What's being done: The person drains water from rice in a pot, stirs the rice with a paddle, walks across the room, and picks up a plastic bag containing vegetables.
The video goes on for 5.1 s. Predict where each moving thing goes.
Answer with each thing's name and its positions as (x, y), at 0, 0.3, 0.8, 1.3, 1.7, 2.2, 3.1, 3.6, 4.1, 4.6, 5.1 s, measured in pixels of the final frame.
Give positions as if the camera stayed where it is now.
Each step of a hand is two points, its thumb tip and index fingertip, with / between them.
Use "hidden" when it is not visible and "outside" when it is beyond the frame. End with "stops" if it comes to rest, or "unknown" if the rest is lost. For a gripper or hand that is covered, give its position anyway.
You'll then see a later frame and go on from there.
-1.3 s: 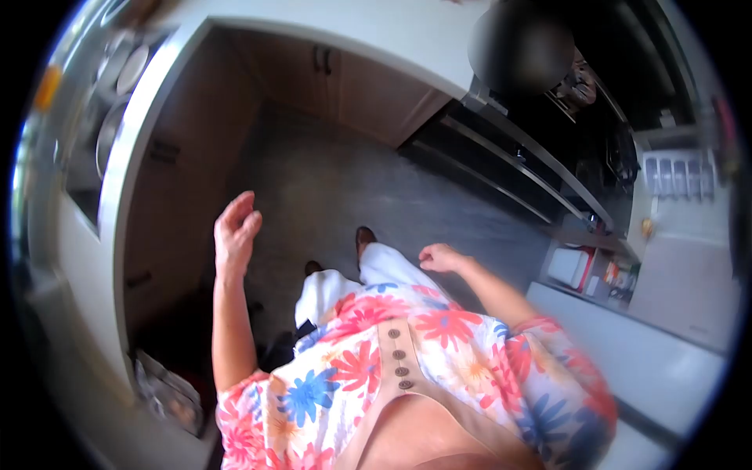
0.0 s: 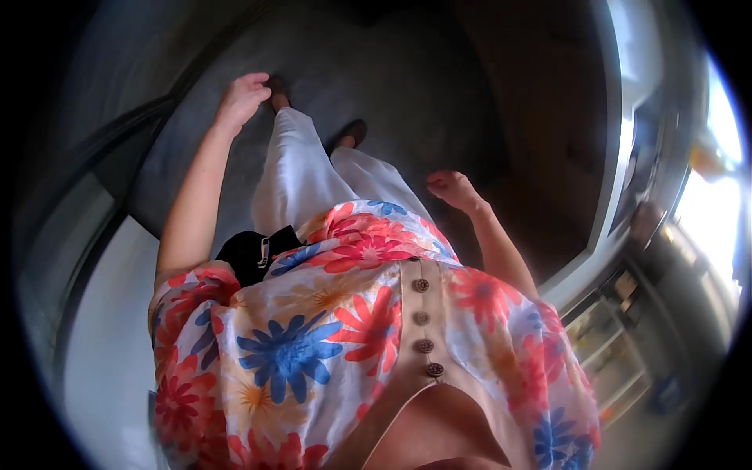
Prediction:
left hand: (268, 90)/(266, 77) (268, 90)/(266, 77) (288, 96)/(287, 82) (322, 81)/(317, 69) (358, 64)/(351, 52) (355, 73)/(347, 61) (352, 55)/(351, 42) (320, 83)/(314, 70) outside outside outside
right hand: (430, 188)/(429, 182) (429, 175)/(428, 171) (437, 162)/(435, 157) (447, 144)/(443, 142) (484, 158)/(481, 159) (489, 192)/(487, 192) (497, 180)/(495, 186) (489, 157)/(485, 154) (501, 81)/(505, 68) outside outside

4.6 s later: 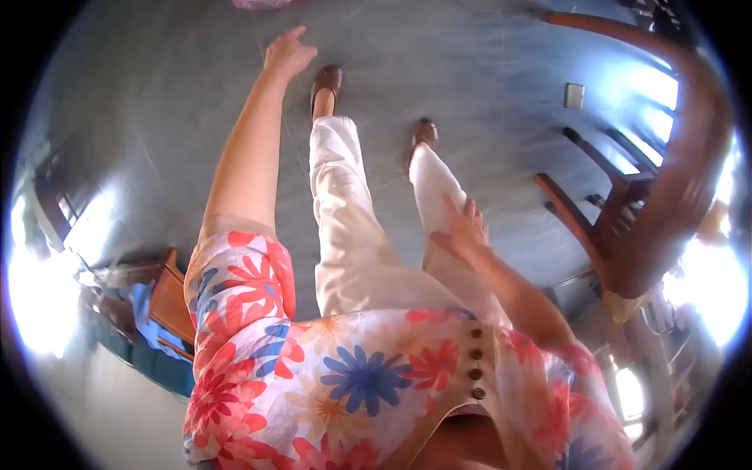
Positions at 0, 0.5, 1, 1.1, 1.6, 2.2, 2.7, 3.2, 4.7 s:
pink plastic bag of vegetables: (263, 4) (263, 4) outside outside outside (321, 37) (421, 148) (441, 229) (476, 285)
left hand: (311, 48)/(300, 27) outside outside outside outside (300, 97)/(301, 94) (373, 162)/(377, 157) (388, 180)/(390, 168) (453, 259)/(449, 258)
right hand: (437, 234)/(446, 192) (390, 234)/(407, 205) (391, 228)/(409, 198) (391, 225)/(408, 195) (391, 226)/(407, 195) (409, 222)/(420, 194) (415, 256)/(426, 240) (408, 312)/(411, 303) (470, 338)/(467, 334)

